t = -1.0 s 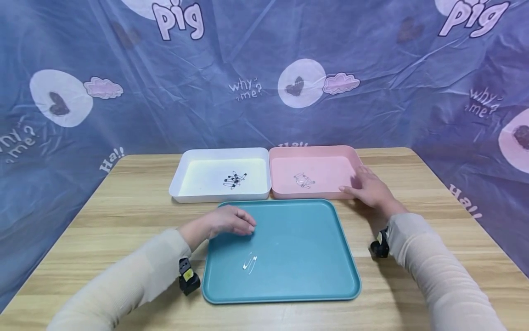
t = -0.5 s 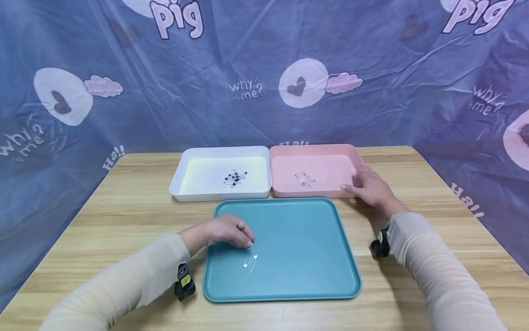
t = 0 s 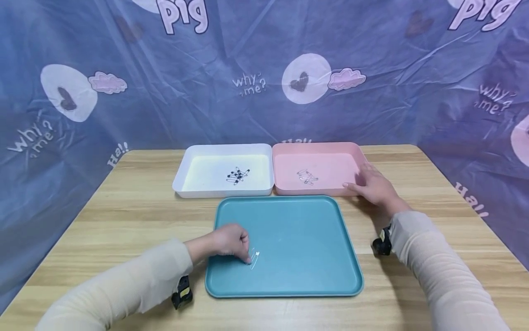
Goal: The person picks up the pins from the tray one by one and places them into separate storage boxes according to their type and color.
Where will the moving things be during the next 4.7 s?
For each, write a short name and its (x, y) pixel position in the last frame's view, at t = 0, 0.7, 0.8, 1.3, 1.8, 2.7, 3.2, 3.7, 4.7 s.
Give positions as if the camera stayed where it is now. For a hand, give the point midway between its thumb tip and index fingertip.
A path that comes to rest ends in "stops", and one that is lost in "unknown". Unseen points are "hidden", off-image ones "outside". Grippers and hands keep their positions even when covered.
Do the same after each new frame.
silver safety pin: (250, 254) (251, 247) (253, 247) (253, 240) (265, 212) (291, 174) (300, 176) hidden hidden
left hand: (251, 260) (249, 254) (250, 252) (251, 240) (266, 215) (291, 175) (300, 177) unknown

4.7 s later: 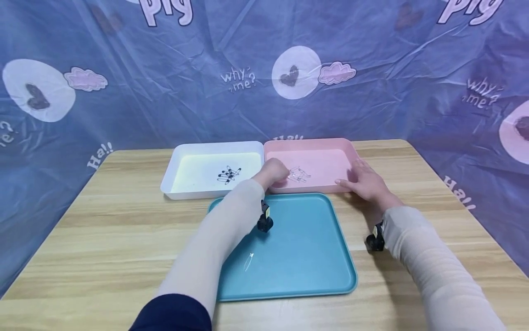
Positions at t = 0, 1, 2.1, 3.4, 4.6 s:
silver safety pin: (249, 261) (249, 261) (249, 261) (245, 261) (276, 221)
left hand: (292, 175) (276, 194) (258, 246) (253, 258) (276, 220)

